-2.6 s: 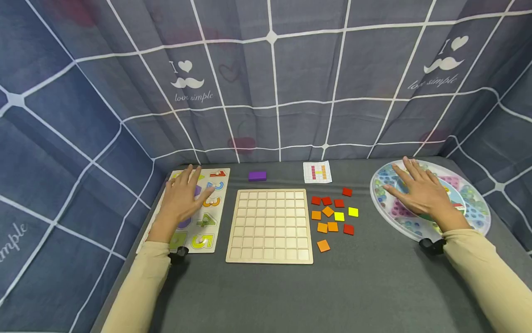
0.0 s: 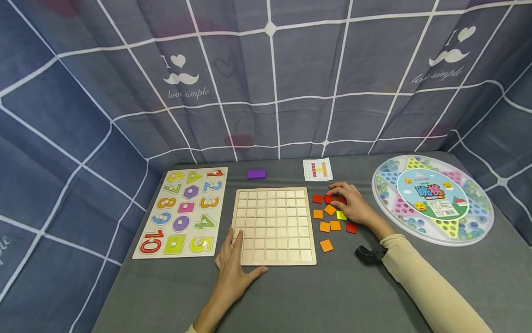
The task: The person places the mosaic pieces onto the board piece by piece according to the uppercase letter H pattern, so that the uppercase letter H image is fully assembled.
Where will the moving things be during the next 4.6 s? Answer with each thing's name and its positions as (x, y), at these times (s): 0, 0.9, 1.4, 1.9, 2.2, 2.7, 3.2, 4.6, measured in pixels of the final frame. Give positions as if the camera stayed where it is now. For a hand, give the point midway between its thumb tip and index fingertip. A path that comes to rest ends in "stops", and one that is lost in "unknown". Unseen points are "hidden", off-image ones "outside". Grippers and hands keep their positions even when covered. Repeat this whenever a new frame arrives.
red square mosaic tile: (328, 199) (329, 198) (329, 196) (306, 197) (282, 198) (261, 201) stops
right hand: (328, 199) (329, 198) (328, 197) (305, 199) (280, 200) (260, 203) stops

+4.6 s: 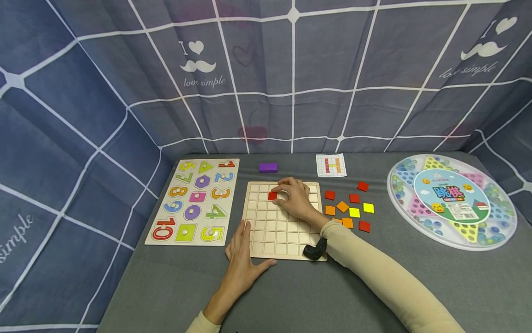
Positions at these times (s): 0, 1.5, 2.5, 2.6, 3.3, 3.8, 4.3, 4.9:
right hand: (270, 197) (310, 193) (329, 195) stops

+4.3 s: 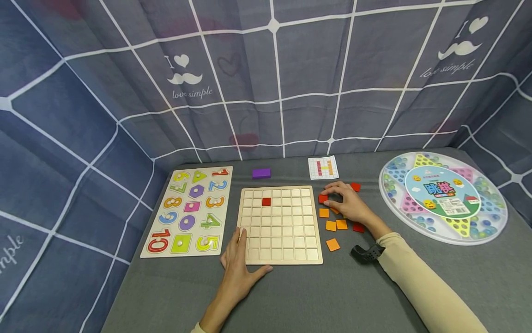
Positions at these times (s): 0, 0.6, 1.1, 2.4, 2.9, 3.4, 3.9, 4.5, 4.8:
red square mosaic tile: (323, 198) (322, 198) (322, 195) (267, 208) stops
right hand: (322, 200) (322, 199) (322, 196) (264, 211) stops

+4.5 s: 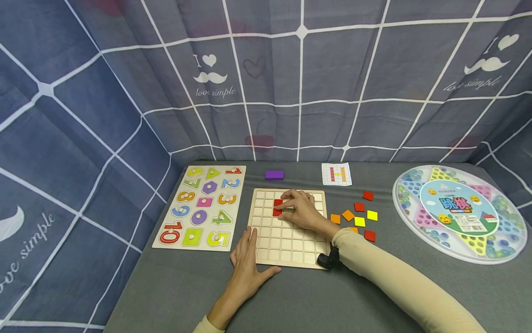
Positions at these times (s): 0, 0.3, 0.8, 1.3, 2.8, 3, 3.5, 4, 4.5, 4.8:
red square mosaic tile: (368, 195) (368, 195) (368, 195) (368, 195) (368, 195) (367, 196) (356, 197) (350, 200) (347, 202) (346, 201)
right hand: (275, 215) (275, 214) (275, 215) (276, 214) (355, 194) (355, 195) (349, 198) (346, 200) stops

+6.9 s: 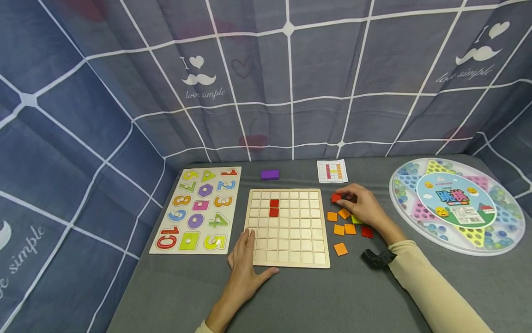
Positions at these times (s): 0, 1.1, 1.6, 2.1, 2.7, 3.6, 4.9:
red square mosaic tile: (336, 197) (275, 221) stops
right hand: (336, 198) (272, 224) (270, 225) (270, 225) (270, 223) (270, 226) (347, 206)

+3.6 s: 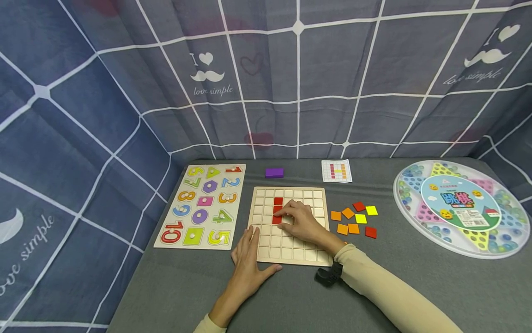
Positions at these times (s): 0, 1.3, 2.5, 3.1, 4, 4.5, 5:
right hand: (274, 223) (351, 205) (354, 206) stops

